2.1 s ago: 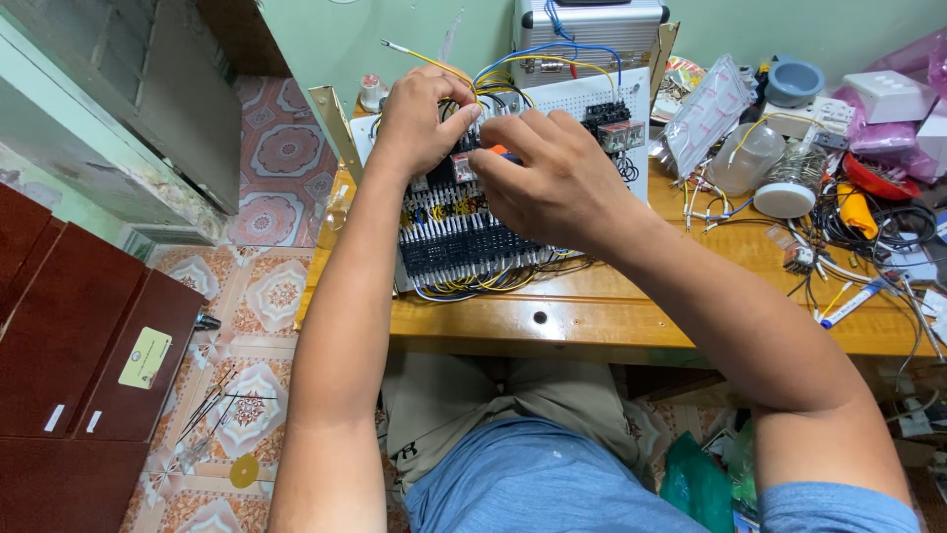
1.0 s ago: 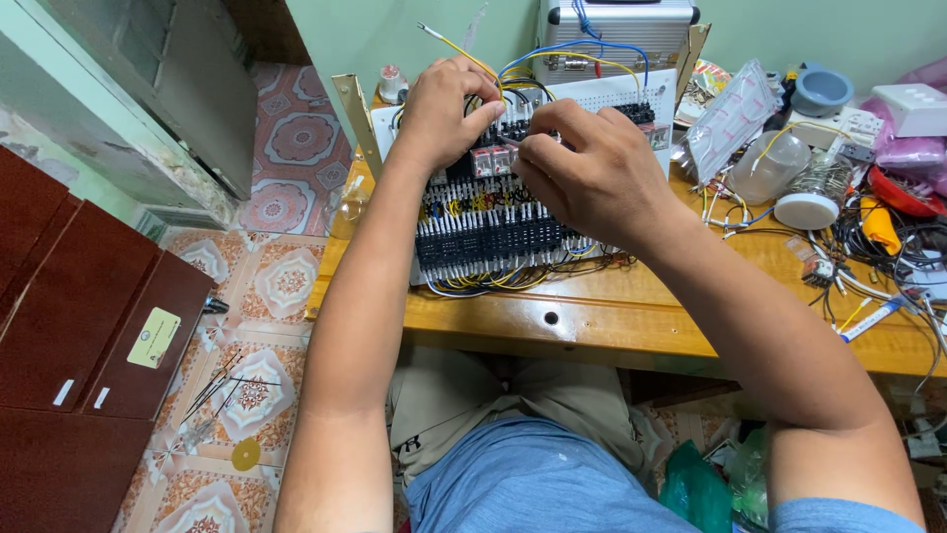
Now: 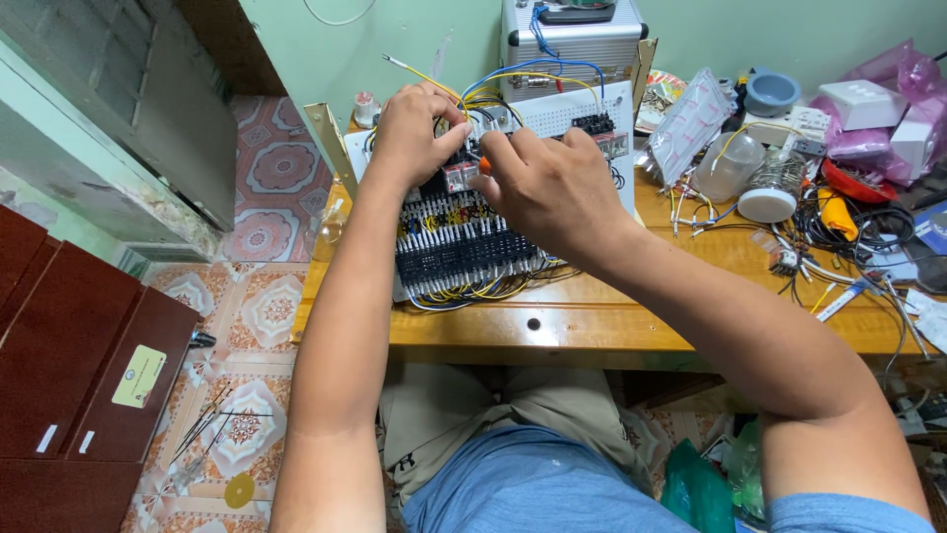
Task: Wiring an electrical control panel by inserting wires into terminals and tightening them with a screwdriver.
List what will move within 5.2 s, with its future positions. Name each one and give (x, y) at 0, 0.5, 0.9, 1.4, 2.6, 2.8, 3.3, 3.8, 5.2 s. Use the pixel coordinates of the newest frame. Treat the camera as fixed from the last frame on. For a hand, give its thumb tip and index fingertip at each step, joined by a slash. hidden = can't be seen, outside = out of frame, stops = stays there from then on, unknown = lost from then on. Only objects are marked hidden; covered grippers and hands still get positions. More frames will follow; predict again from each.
orange and blue screwdriver: (485, 164) (484, 164) (490, 165) (499, 167) (600, 284) (600, 284) (604, 283) (636, 290) (577, 112)
yellow wire with white ferrules: (432, 80) (430, 82) (428, 81) (440, 76) (443, 66) (463, 62) (513, 78) (525, 101) (526, 95)
left hand: (468, 126)/(463, 130) (467, 127)/(462, 130) (465, 128)/(462, 129) (468, 129)/(466, 130) (459, 89)/(443, 64) (472, 85)/(464, 49) (502, 85)/(494, 99) (525, 105)/(521, 99) (526, 95)/(529, 101)
right hand: (477, 176)/(499, 156) (500, 177)/(486, 130) (487, 158)/(480, 139) (496, 175)/(520, 163) (617, 274)/(625, 277) (614, 275)/(623, 278) (621, 277)/(629, 278) (668, 263)/(656, 265) (558, 110)/(565, 110)

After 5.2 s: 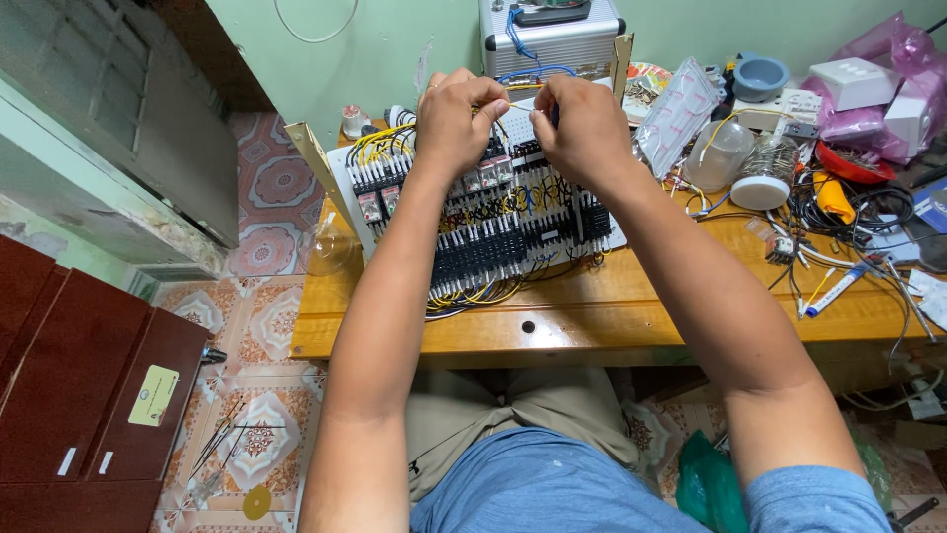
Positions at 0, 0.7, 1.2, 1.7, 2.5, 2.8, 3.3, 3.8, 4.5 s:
orange and blue screwdriver: (555, 116) (567, 178) (561, 185) (543, 203) (578, 213) (618, 166) (572, 170) (551, 166) (522, 166)
yellow wire with white ferrules: (503, 102) (513, 111) (513, 113) (501, 111) (495, 118) (499, 120) stops
left hand: (503, 102)/(506, 107) (522, 113)/(525, 117) (514, 111)/(519, 114) (515, 115)/(508, 114) (515, 123)/(506, 126) stops
right hand: (536, 114)/(543, 114) (528, 127)/(531, 137) (532, 128)/(534, 138) (525, 147)/(519, 153) (551, 148)/(552, 145) (643, 130)/(664, 114) (586, 181)/(588, 171) (561, 175)/(557, 169) (545, 195)/(529, 194)

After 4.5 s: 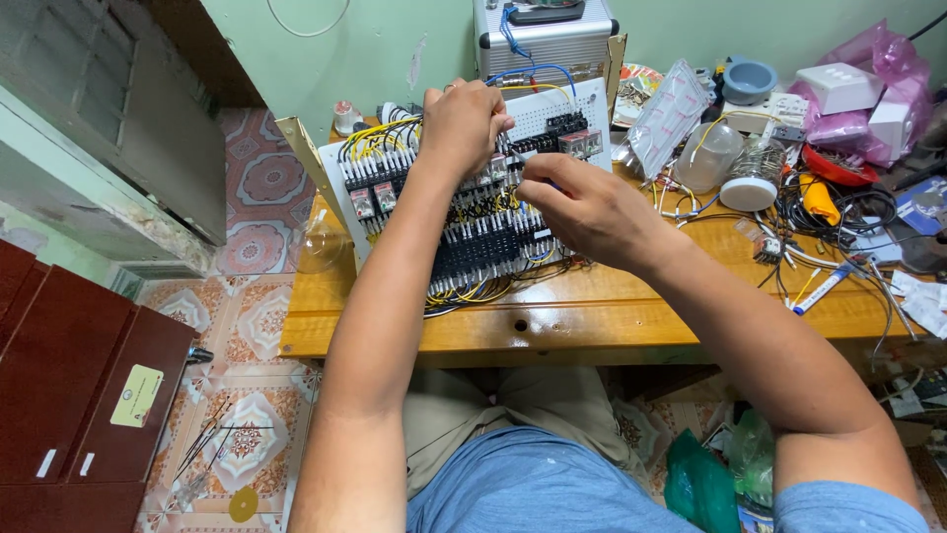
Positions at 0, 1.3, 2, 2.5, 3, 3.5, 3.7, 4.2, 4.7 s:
right hand: (542, 192)/(527, 191) (548, 168)/(532, 165) (536, 161)/(522, 153) (523, 174)/(531, 159) (540, 165)/(528, 160) (543, 167)/(531, 162) (543, 168)/(531, 162) (543, 168)/(532, 166) (558, 177)/(530, 163)

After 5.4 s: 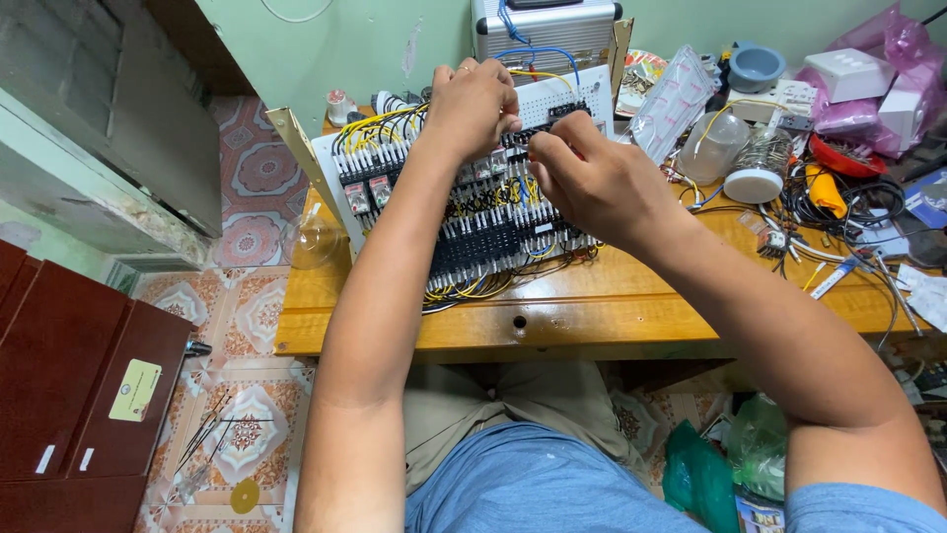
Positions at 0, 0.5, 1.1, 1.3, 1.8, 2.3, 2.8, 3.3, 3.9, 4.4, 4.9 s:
orange and blue screwdriver: (530, 154) (537, 151) (533, 156) (539, 158) (537, 151) (542, 154) (548, 157) (649, 245) (629, 260) stops
yellow wire with white ferrules: (505, 117) (503, 111) (505, 111) (504, 110) (504, 112) (504, 113) (506, 117) (470, 99) stops
left hand: (520, 123)/(513, 120) (521, 122)/(514, 120) (520, 123)/(515, 119) (520, 121)/(513, 119) (521, 122)/(513, 121) (519, 125)/(513, 117) (525, 122)/(507, 116) (416, 89)/(431, 83) (445, 128)/(458, 102) (441, 129)/(467, 121) (443, 129)/(446, 84)
right hand: (539, 159)/(540, 149) (524, 162)/(558, 152) (550, 156)/(539, 144) (528, 166)/(551, 147) (530, 162)/(546, 133) (550, 156)/(546, 169) (548, 164)/(568, 151) (683, 236)/(683, 250) (660, 252)/(663, 257) stops

